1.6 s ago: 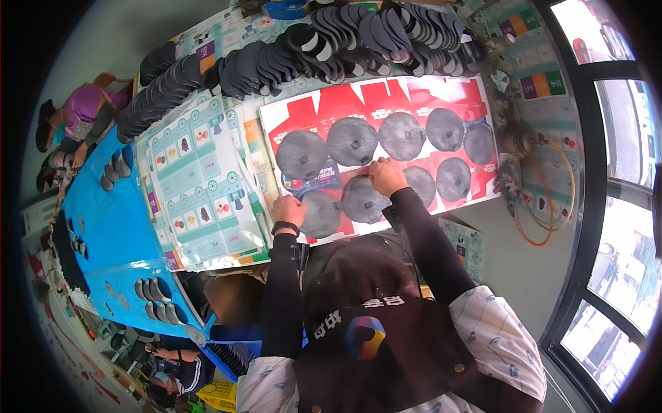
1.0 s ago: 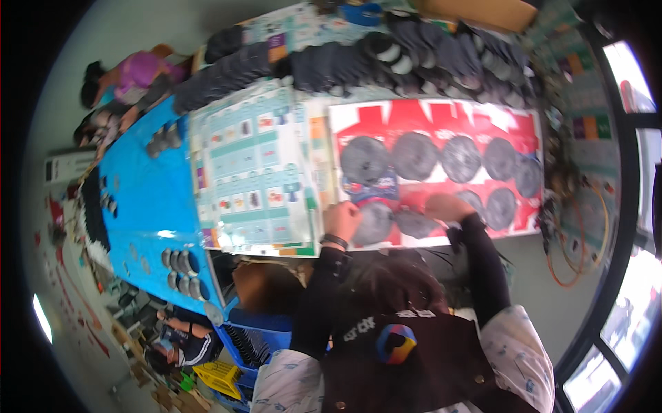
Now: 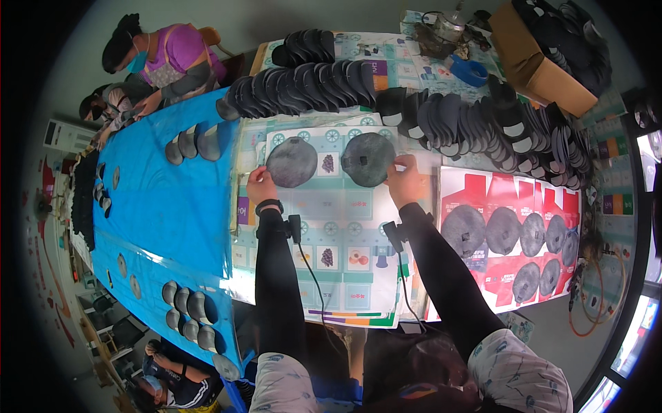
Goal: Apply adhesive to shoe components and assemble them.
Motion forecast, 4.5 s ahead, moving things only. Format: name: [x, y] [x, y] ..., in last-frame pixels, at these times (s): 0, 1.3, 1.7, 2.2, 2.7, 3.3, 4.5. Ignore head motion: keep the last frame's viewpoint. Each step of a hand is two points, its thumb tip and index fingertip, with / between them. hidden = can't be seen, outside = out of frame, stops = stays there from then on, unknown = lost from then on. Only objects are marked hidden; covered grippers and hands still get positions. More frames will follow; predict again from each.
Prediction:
round grey fabric pad: [292, 162] [289, 165] [292, 163] [296, 168] [307, 170] [302, 169] [309, 168]
left hand: [264, 172]/[265, 168] [264, 169]/[262, 169] [220, 176]/[227, 170] [302, 273]/[306, 265] [314, 290]/[318, 282] [309, 299]/[309, 290] [447, 216]/[448, 204]
right hand: [389, 166]/[396, 161] [320, 193]/[313, 173] [316, 185]/[313, 176] [314, 174]/[317, 165] [317, 177]/[326, 164] [301, 150]/[318, 133] [517, 229]/[516, 230]

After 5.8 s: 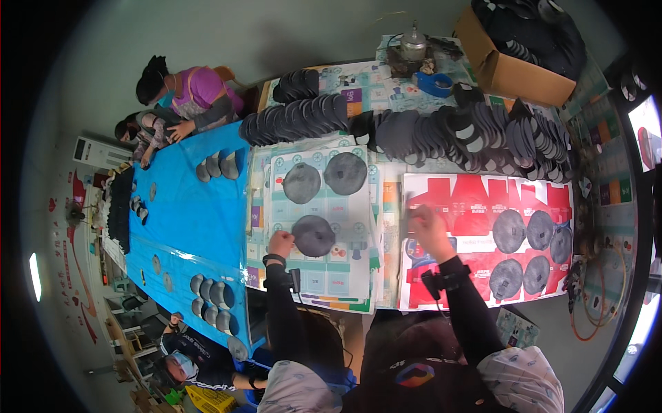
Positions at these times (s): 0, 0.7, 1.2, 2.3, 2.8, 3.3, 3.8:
round grey fabric pad: [313, 235] [291, 228] stops
round grey fabric pad: [405, 222] [351, 219] stops
round grey fabric pad: [506, 279] [506, 279] [506, 279] [509, 282] [508, 283] [436, 283] [348, 277]
round grey fabric pad: [537, 275] [537, 275] [537, 275] [527, 273] [528, 274] [533, 274] [478, 264]
left hand: [292, 235]/[291, 237] [269, 230]/[273, 227] [315, 245]/[306, 238] [512, 270]/[513, 265] [511, 267]/[510, 264] [509, 279]/[508, 275] [325, 287]/[321, 283]
right hand: [411, 219]/[413, 216] [377, 219]/[378, 215] [456, 288]/[456, 281] [540, 283]/[536, 284] [538, 283]/[536, 285] [541, 281]/[541, 286] [485, 271]/[483, 269]

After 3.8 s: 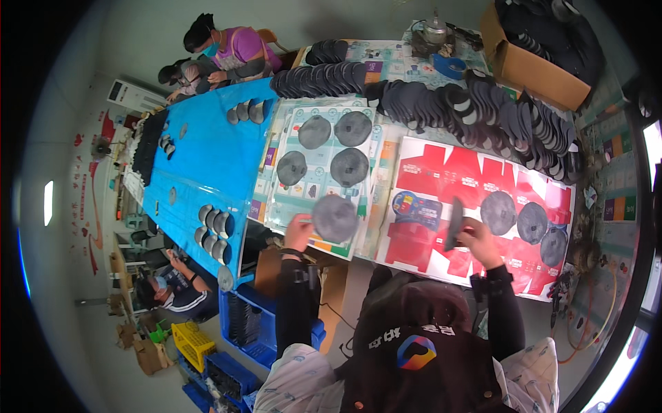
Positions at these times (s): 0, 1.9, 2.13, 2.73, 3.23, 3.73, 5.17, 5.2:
round grey fabric pad: [335, 218] [283, 211] stops
round grey fabric pad: [454, 225] [339, 213] stops
round grey fabric pad: [498, 213] [498, 213] [497, 214] [498, 215] [497, 211] [497, 211] [480, 249] [479, 258]
round grey fabric pad: [532, 223] [532, 223] [532, 223] [529, 223] [529, 223] [526, 224] [557, 214] [556, 212]
left hand: [313, 224]/[311, 220] [489, 203]/[492, 196] [495, 198]/[497, 192] [508, 206]/[511, 202] [507, 226]/[511, 225] [510, 224]/[509, 223] [479, 243]/[479, 240] [469, 248]/[470, 244]
right hand: [460, 235]/[459, 233] [533, 244]/[530, 245] [542, 235]/[540, 235] [537, 231]/[535, 235] [534, 250]/[530, 249] [532, 247]/[527, 247] [557, 219]/[554, 221] [556, 215]/[554, 216]

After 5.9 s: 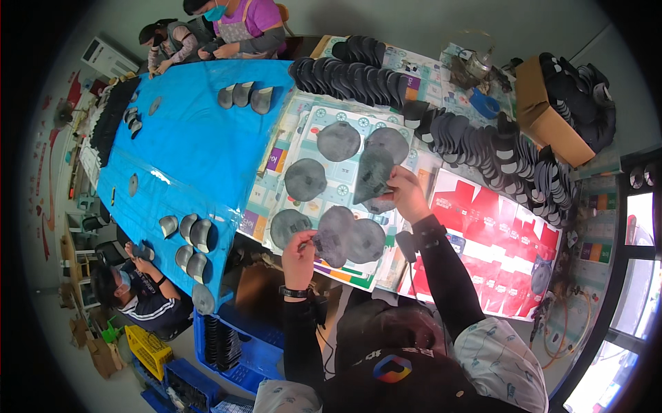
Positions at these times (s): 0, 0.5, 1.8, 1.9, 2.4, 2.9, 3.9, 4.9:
round grey fabric pad: [338, 141] [338, 141] [338, 141] [338, 141] [301, 148] [211, 127] hidden hidden
round grey fabric pad: [387, 145] [387, 145] [387, 145] [387, 145] [355, 145] [231, 136] hidden hidden
round grey fabric pad: [305, 179] [305, 179] [305, 179] [305, 179] [274, 194] [195, 164] hidden hidden
round grey fabric pad: [381, 200] [381, 200] [381, 200] [381, 200] [357, 192] [257, 158] hidden hidden
round grey fabric pad: [291, 229] [291, 229] [291, 229] [291, 229] [269, 253] [206, 196] hidden hidden
round grey fabric pad: [365, 241] [365, 241] [365, 241] [365, 241] [347, 251] [230, 223] hidden hidden
round grey fabric pad: [335, 235] [329, 227] [328, 227] [328, 227] [309, 242] [244, 191] hidden hidden
round grey fabric pad: [373, 176] [353, 174] [352, 172] [352, 172] [324, 179] [217, 158] hidden hidden
white and teal printed sheet: [341, 189] [341, 189] [342, 191] [342, 191] [319, 195] [233, 170] [180, 144] [180, 144]
left hand: [312, 245]/[316, 235] [309, 240]/[311, 232] [318, 256]/[319, 253] [319, 252]/[320, 252] [305, 270]/[305, 266] [257, 201]/[259, 196] [385, 290]/[384, 281] [420, 293]/[416, 283]
right hand: [392, 180]/[388, 181] [375, 185]/[377, 183] [491, 246]/[490, 245] [491, 247]/[491, 245] [506, 253]/[505, 252] [527, 283]/[525, 284] [525, 293]/[523, 293] [531, 282]/[527, 283]

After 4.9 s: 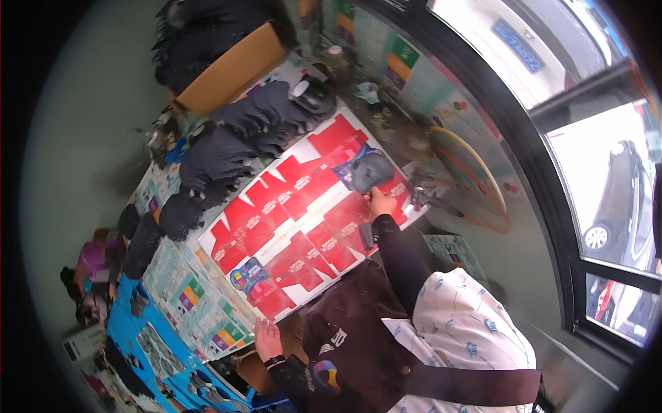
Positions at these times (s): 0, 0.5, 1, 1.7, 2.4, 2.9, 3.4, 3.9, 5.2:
round grey fabric pad: [371, 172] [244, 319] [227, 381] [232, 406] [231, 400] [236, 398] [235, 403] [231, 407] [230, 408]
left hand: [257, 327]/[258, 318] [253, 332]/[269, 313] [232, 390]/[231, 378] [238, 412]/[238, 411] [243, 408]/[242, 409] [247, 407]/[248, 407] [245, 410]/[243, 410] outside [251, 390]/[252, 390]
right hand: [373, 187]/[370, 192] [251, 303]/[247, 304] [213, 381]/[213, 374] [202, 386]/[208, 385] [209, 369]/[213, 365] [211, 370]/[214, 366] [211, 370]/[214, 367] [212, 370]/[214, 365] [218, 381]/[222, 376]

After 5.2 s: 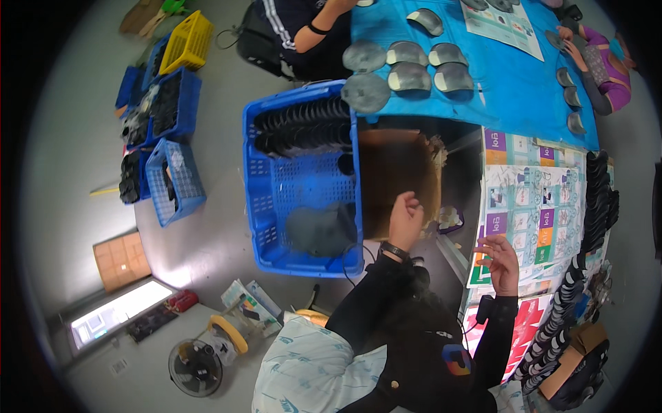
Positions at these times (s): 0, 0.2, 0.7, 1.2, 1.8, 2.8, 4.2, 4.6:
stack of dark fabric pads: [310, 229] [310, 229] [309, 225] [315, 215] [277, 230] [464, 364] [445, 299] [461, 329]
round dark fabric pad: hidden hidden hidden hidden hidden hidden [481, 308] [495, 334]
left hand: [420, 206]/[411, 194] [387, 238]/[377, 225] [308, 240]/[288, 232] [327, 221]/[308, 215] [266, 229]/[266, 218] [468, 339]/[467, 336] [455, 298]/[458, 289] [476, 322]/[474, 315]
right hand: [499, 249]/[490, 237] [495, 278]/[487, 260] [499, 356]/[502, 336] [454, 371]/[459, 355] [439, 361]/[450, 344] [474, 366]/[491, 360] [482, 316]/[487, 312] [486, 336]/[495, 332]

